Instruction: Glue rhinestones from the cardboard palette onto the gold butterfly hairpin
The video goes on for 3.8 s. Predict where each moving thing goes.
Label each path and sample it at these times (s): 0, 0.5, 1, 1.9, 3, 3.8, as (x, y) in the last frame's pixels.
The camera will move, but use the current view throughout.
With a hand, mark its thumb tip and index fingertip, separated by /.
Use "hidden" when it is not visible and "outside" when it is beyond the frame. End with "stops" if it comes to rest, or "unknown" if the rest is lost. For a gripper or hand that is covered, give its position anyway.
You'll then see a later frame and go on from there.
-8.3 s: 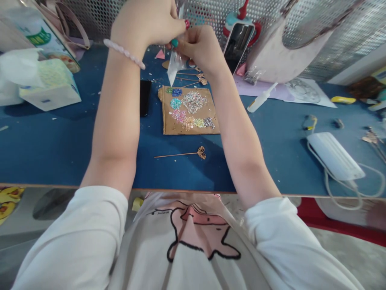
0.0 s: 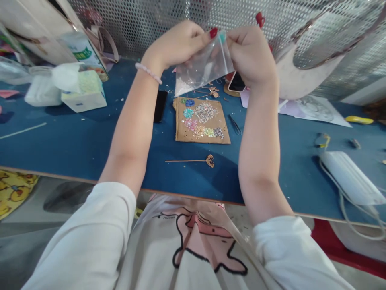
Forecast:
clear zip bag of white beads: (204, 68) (210, 47) (216, 58) (227, 66) (217, 80) (211, 72)
left hand: (227, 19)/(193, 58) outside/(196, 35) (232, 24)/(204, 42) (218, 72)/(214, 76) (221, 48)/(215, 57) (220, 36)/(213, 48)

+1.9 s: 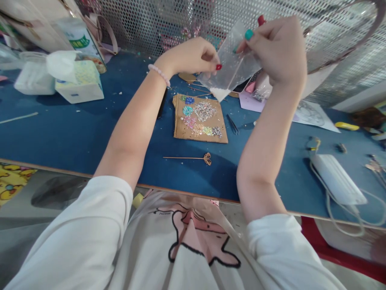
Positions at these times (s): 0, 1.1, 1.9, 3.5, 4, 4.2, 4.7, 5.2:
clear zip bag of white beads: (229, 64) (219, 78) (213, 70) (211, 68) (210, 72) (208, 66) stops
left hand: (220, 71)/(216, 75) (225, 46)/(218, 55) (225, 33)/(217, 45) (230, 32)/(219, 44) unknown
right hand: (243, 43)/(237, 52) (233, 55)/(224, 65) (234, 55)/(222, 65) (225, 43)/(223, 63) (231, 35)/(220, 60) (226, 45)/(223, 64) (234, 58)/(231, 65) (229, 57)/(226, 67)

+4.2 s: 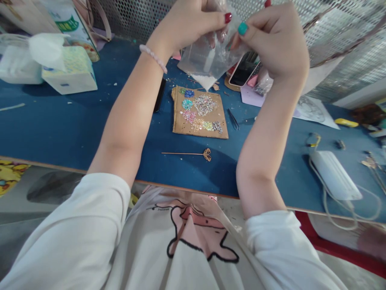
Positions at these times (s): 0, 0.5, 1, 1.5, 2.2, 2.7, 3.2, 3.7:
clear zip bag of white beads: (210, 55) (210, 54) (209, 55) (204, 60) (204, 66) (203, 67) (207, 65) (213, 64)
left hand: (229, 22)/(228, 30) (221, 18)/(222, 30) (213, 21)/(225, 10) (215, 33)/(227, 25) (220, 43)/(227, 45) (217, 43)/(224, 42) (217, 39)/(219, 44) (219, 42)/(214, 46)
right hand: (231, 29)/(227, 53) (239, 45)/(235, 54) (233, 44)/(229, 56) (238, 42)/(228, 54) (225, 40)/(223, 56) (233, 48)/(224, 59) (236, 42)/(225, 56) (228, 35)/(225, 53)

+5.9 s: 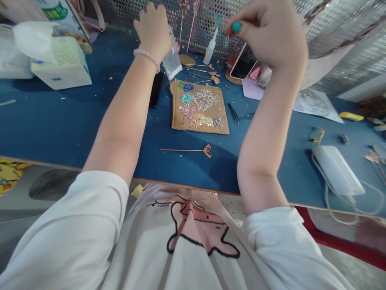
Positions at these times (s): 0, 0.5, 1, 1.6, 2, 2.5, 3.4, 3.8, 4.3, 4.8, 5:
clear zip bag of white beads: (171, 58) (163, 66) stops
dark metal tweezers: (234, 114) (234, 114) (234, 114) (236, 115) (237, 115) (238, 116) (211, 103) (208, 104) stops
left hand: (178, 35)/(161, 18) (217, 23)/(216, 36) (189, 145)/(191, 142) (190, 147)/(192, 144) (190, 147)/(190, 145) (190, 149)/(192, 147) stops
right hand: (243, 33)/(223, 34) (247, 11)/(233, 24) (220, 103)/(216, 108) (216, 111)/(211, 114) (221, 109)/(217, 110) (231, 117)/(240, 120) (206, 108)/(204, 107) stops

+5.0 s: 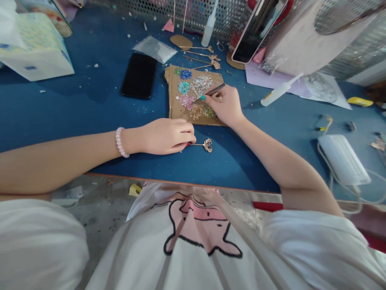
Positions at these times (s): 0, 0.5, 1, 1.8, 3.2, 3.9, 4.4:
dark metal tweezers: (209, 93) (218, 93) (242, 127) (233, 138) stops
right hand: (205, 94)/(202, 96) (212, 96)/(209, 96) (231, 128)/(232, 129) (222, 141)/(222, 142) stops

